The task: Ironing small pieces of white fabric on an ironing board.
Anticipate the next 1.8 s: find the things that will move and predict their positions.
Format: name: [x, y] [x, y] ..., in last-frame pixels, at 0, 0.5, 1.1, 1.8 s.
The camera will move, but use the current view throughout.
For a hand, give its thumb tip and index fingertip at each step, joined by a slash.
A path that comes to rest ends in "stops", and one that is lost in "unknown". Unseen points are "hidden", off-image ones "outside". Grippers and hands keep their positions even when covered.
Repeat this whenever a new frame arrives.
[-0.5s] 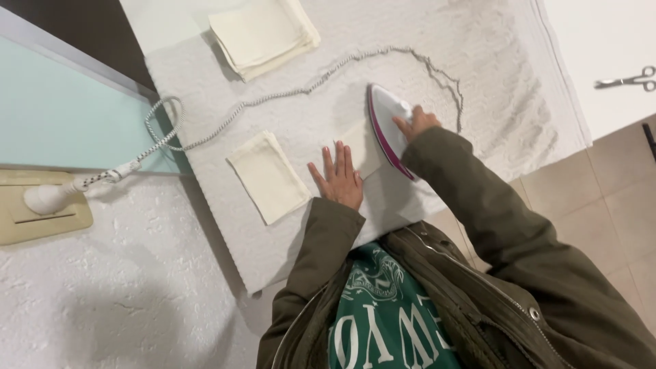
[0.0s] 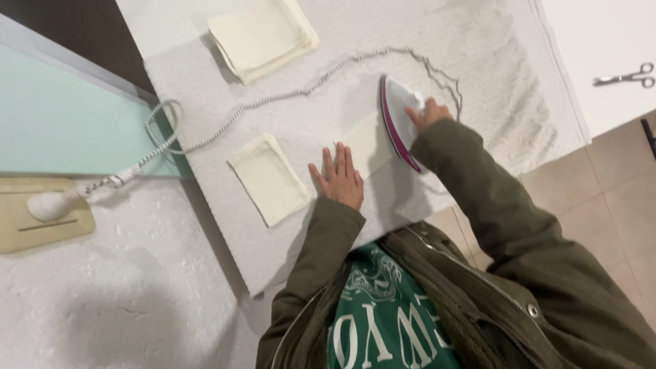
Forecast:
white and purple iron: [404, 121] [445, 107] [451, 86] [458, 61]
small white fabric piece: [365, 147] [365, 147] [322, 84] outside
left hand: [354, 171]/[344, 145] [360, 152]/[347, 138] [293, 81]/[285, 81] [256, 71]/[253, 64]
right hand: [406, 111]/[426, 110] [447, 98]/[470, 93] [353, 71]/[349, 52] [320, 8]/outside

